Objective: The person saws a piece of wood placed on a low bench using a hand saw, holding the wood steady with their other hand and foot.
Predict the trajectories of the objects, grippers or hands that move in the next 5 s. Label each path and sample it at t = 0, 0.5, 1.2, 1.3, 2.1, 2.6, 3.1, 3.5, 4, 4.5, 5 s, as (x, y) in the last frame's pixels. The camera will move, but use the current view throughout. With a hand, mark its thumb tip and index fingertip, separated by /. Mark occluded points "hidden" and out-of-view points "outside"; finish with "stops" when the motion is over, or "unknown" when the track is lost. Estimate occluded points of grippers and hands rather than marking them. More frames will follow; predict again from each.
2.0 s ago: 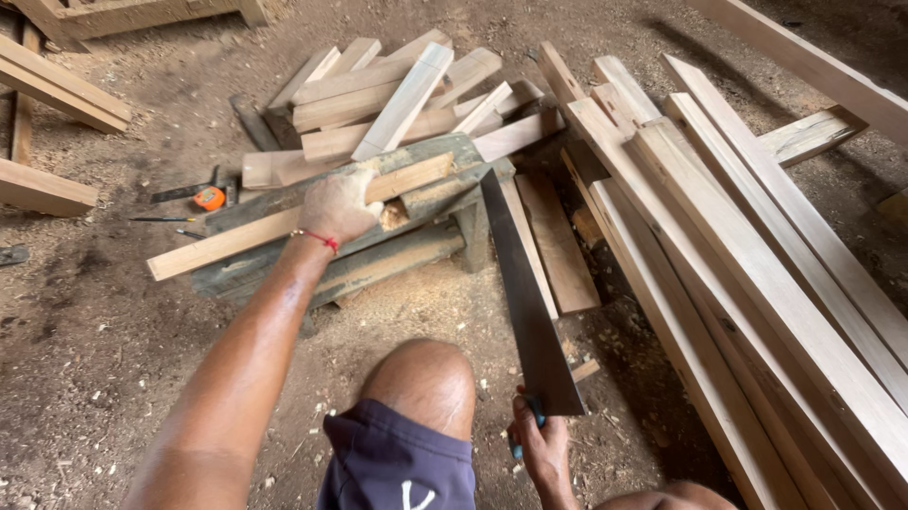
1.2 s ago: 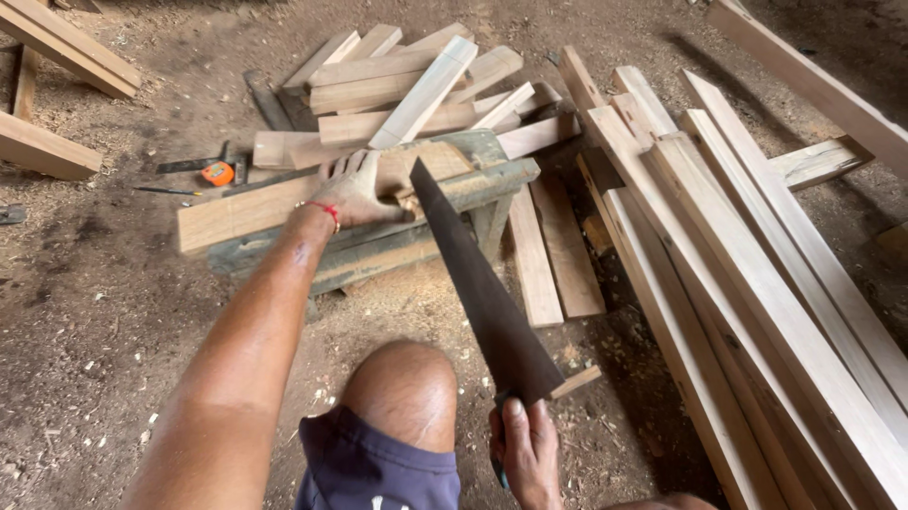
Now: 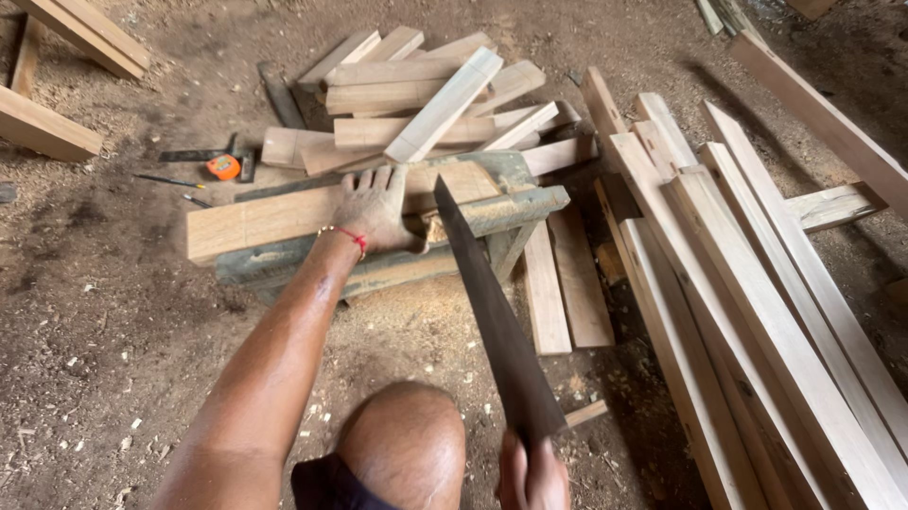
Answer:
hand saw with dark blade: (506, 333) (504, 332) (512, 342) (501, 322) (539, 367) (546, 346) (534, 339) (540, 335) (558, 359) (508, 342) (469, 246)
short wooden plank with pencil marks: (342, 208) (343, 215) (349, 206) (345, 209) (346, 208) (360, 190) (359, 212) (360, 215) (352, 200) (345, 214) (343, 213)
left hand: (426, 256)/(396, 166) (428, 264)/(396, 175) (431, 258)/(404, 163) (430, 255)/(401, 164) (436, 246)/(401, 167) (430, 200)/(410, 154) (438, 217)/(424, 179) (444, 216)/(425, 190) (423, 180)/(415, 161) (426, 259)/(399, 167) (427, 260)/(396, 172)
right hand: (518, 432)/(512, 422) (517, 423)/(506, 427) (525, 448)/(514, 447) (520, 419)/(508, 424) (557, 478)/(540, 476) (536, 425)/(530, 416) (528, 416)/(520, 421) (531, 414)/(525, 421) (560, 449)/(541, 468) (522, 437)/(504, 452) (480, 321)/(476, 322)

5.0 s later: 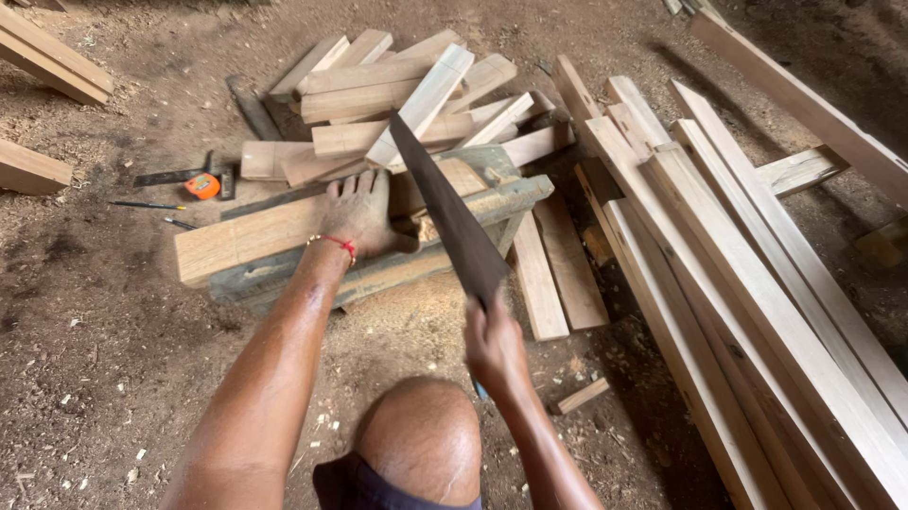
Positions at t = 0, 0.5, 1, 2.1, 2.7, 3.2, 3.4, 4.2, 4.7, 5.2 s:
hand saw with dark blade: (460, 234) (503, 319) (487, 295) (560, 337) (545, 329) (543, 320) (557, 322) (531, 323) (705, 374) (710, 387)
short wooden plank with pencil marks: (332, 215) (330, 215) (331, 219) (328, 209) (327, 213) (318, 213) (344, 203) (323, 219) (412, 181) (445, 148)
left hand: (420, 253)/(380, 170) (419, 250)/(379, 165) (417, 252)/(383, 173) (411, 203)/(383, 165) (417, 217)/(383, 174) (408, 217)/(378, 192) (427, 216)/(400, 191) (238, 269)/(208, 244) (348, 230)/(309, 208) (442, 164)/(413, 128)
right hand: (478, 305)/(474, 307) (531, 410)/(521, 425) (512, 381)/(498, 399) (567, 427)/(555, 446) (552, 407)/(539, 401) (546, 396)/(528, 396) (553, 399)/(534, 400) (543, 410)/(526, 390) (657, 445)/(625, 434) (655, 447)/(640, 441)

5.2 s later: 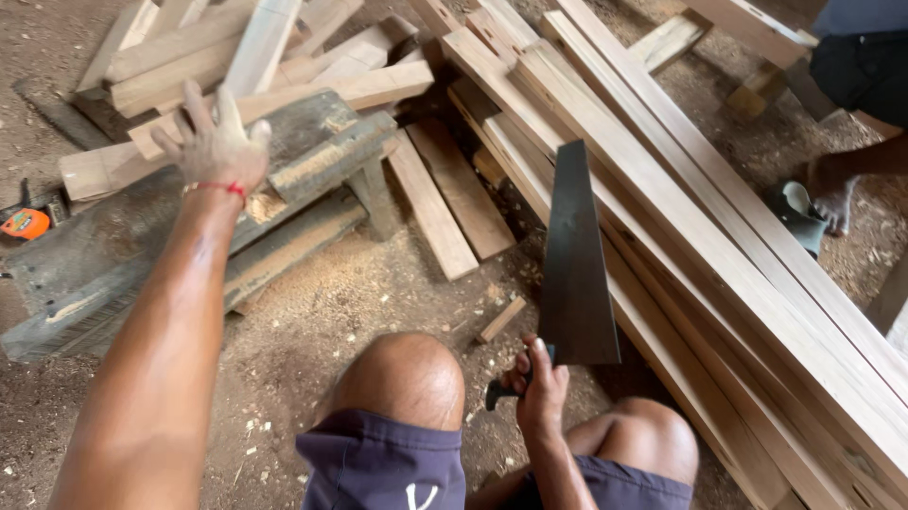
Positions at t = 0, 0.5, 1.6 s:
hand saw with dark blade: (577, 276) (710, 253) (632, 310)
short wooden plank with pencil marks: (288, 105) (377, 120) (377, 120)
left hand: (261, 123)/(216, 89) (288, 180)/(266, 176) (386, 272)/(373, 231)
right hand: (540, 344)/(530, 343) (714, 322)/(729, 325) (660, 372)/(691, 354)

